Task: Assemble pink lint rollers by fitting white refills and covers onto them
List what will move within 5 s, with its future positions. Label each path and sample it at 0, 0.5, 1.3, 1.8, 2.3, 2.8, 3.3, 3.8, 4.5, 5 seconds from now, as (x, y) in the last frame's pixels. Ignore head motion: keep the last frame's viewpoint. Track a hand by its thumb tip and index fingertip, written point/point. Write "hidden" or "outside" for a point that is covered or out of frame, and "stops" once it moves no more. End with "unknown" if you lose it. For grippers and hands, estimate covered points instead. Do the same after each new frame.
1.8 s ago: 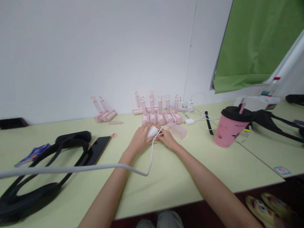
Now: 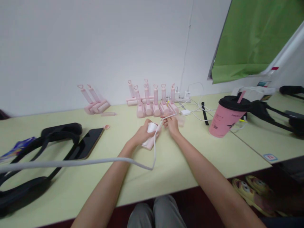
white lint refill roll: (152, 128) (146, 122) (138, 125) (145, 124) (153, 131) (156, 130) stops
pink roller head frame: (152, 138) (150, 120) (143, 123) (146, 119) (153, 128) (154, 128) (154, 128) hidden hidden hidden
pink roller handle: (108, 114) (108, 114) (108, 114) (108, 114) (108, 114) (108, 114) (101, 121) (138, 131) (148, 129) (147, 130)
pink heart-shaped handle cap: (107, 127) (107, 127) (107, 127) (107, 127) (103, 126) (98, 125) (90, 124) (127, 131) (137, 132) (138, 134)
left hand: (156, 131)/(152, 124) (151, 125)/(145, 117) (135, 116)/(131, 117) (134, 119)/(133, 115) (113, 130)/(118, 128) (100, 126)/(99, 122) (91, 127)/(89, 123) (129, 131)/(129, 128) (140, 134)/(140, 131) (141, 135)/(142, 132)
right hand: (162, 117)/(158, 120) (152, 119)/(150, 115) (142, 133)/(144, 124) (152, 125)/(152, 121) (160, 125)/(158, 126) (122, 137)/(118, 136) (101, 122)/(99, 121) (138, 135)/(137, 130) (149, 131)/(146, 127) (148, 134)/(145, 130)

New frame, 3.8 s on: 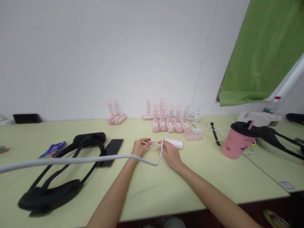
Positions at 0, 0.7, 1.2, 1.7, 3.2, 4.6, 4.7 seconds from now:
white lint refill roll: (175, 144) (175, 144) (175, 144) (175, 144) (175, 144) (177, 135) (178, 136)
pink roller handle: (157, 144) (166, 142) (166, 144) (166, 144) (166, 154) (162, 143) (163, 144)
pink heart-shaped handle cap: (149, 142) (160, 144) (161, 146) (162, 145) hidden hidden hidden
left hand: (152, 142)/(151, 140) (163, 146)/(161, 143) (164, 148)/(164, 145) (160, 148)/(164, 145) (160, 157)/(163, 157) (160, 147)/(160, 146) (160, 147)/(160, 147)
right hand: (160, 147)/(159, 143) (170, 144)/(166, 140) (170, 147)/(166, 143) (170, 145)/(168, 145) (169, 148)/(171, 152) (175, 138)/(175, 134) (175, 138)/(175, 134)

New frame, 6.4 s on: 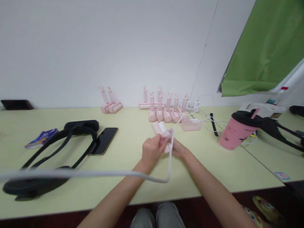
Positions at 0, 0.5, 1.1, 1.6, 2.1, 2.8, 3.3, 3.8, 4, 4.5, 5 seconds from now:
white lint refill roll: (164, 130) (167, 130) (168, 130) (167, 132) (170, 126) (168, 133) (167, 131) (164, 132) (163, 133) (166, 132) (166, 128)
pink roller head frame: (158, 132) (163, 134) (163, 133) (163, 135) (164, 130) (163, 136) (163, 135) (160, 137) (159, 138) (162, 136) (161, 131)
pink roller handle: (165, 136) (153, 132) (153, 137) (154, 139) (156, 135) (154, 140) (154, 139) (152, 141) (151, 141) (154, 139) (154, 134)
left hand: (160, 139)/(155, 138) (151, 137)/(149, 136) (155, 139)/(151, 138) (155, 141)/(151, 141) (157, 138)/(153, 138) (156, 142)/(152, 141) (157, 141)/(152, 141) (156, 142)/(153, 144) (155, 142)/(153, 144) (157, 141)/(154, 140) (156, 138)/(153, 137)
right hand: (164, 135)/(162, 130) (163, 133)/(165, 128) (165, 130)/(165, 129) (163, 133)/(165, 130) (165, 128)/(165, 125) (163, 133)/(165, 130) (163, 133)/(164, 131) (161, 135)/(162, 129) (160, 136)/(162, 130) (162, 134)/(164, 132) (164, 128)/(163, 127)

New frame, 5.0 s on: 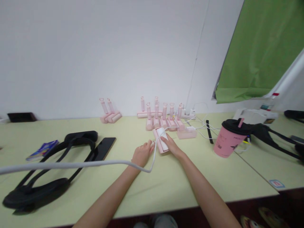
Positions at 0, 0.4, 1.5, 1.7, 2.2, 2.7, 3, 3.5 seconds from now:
white lint refill roll: (163, 139) (167, 144) (166, 145) (167, 145) (165, 147) (164, 143) (159, 141) (140, 127)
pink roller head frame: (158, 141) (163, 147) (162, 149) (162, 150) (161, 151) (160, 148) (155, 144) (138, 133)
translucent pink roller cover: (187, 133) (187, 133) (187, 133) (187, 133) (187, 133) (187, 133) (189, 134) (202, 133)
pink roller handle: (152, 144) (156, 149) (155, 152) (155, 152) (153, 154) (153, 151) (148, 148) (133, 140)
left hand: (154, 149)/(151, 148) (157, 153)/(154, 150) (159, 156)/(154, 153) (159, 155)/(154, 156) (160, 155)/(155, 161) (158, 151)/(155, 152) (153, 146)/(150, 152) (138, 134)/(139, 136)
right hand: (161, 139)/(161, 137) (163, 146)/(163, 139) (161, 149)/(164, 141) (161, 149)/(163, 140) (159, 151)/(162, 141) (158, 146)/(161, 139) (173, 135)/(173, 131) (190, 137)/(191, 130)

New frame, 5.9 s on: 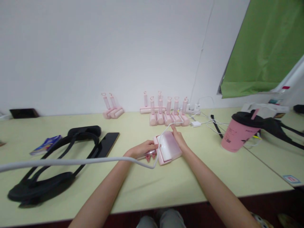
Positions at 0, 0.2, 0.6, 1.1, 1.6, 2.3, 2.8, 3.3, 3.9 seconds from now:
white lint refill roll: (165, 149) (165, 147) (164, 146) (162, 143) (160, 139) (159, 140) (156, 140) (156, 138) (157, 141)
pink roller head frame: (159, 151) (159, 150) (159, 150) (157, 145) (156, 142) (154, 144) (151, 144) (152, 141) (152, 144)
translucent pink roller cover: hidden (169, 145) (165, 146) (163, 143) (161, 139) (161, 141) (169, 134) (163, 137) (164, 139)
pink roller handle: (148, 155) (147, 155) (145, 156) (145, 152) (143, 151) (148, 148) (140, 150) (140, 148) (144, 148)
pink heart-shaped handle cap: hidden hidden (133, 165) (134, 161) (134, 157) hidden hidden hidden hidden
left hand: (161, 146)/(159, 151) (161, 144)/(160, 151) (159, 144)/(162, 141) (158, 140)/(158, 133) (156, 138)/(155, 132) (156, 138)/(155, 132) (153, 138)/(152, 133) (153, 136)/(152, 131) (153, 139)/(152, 132)

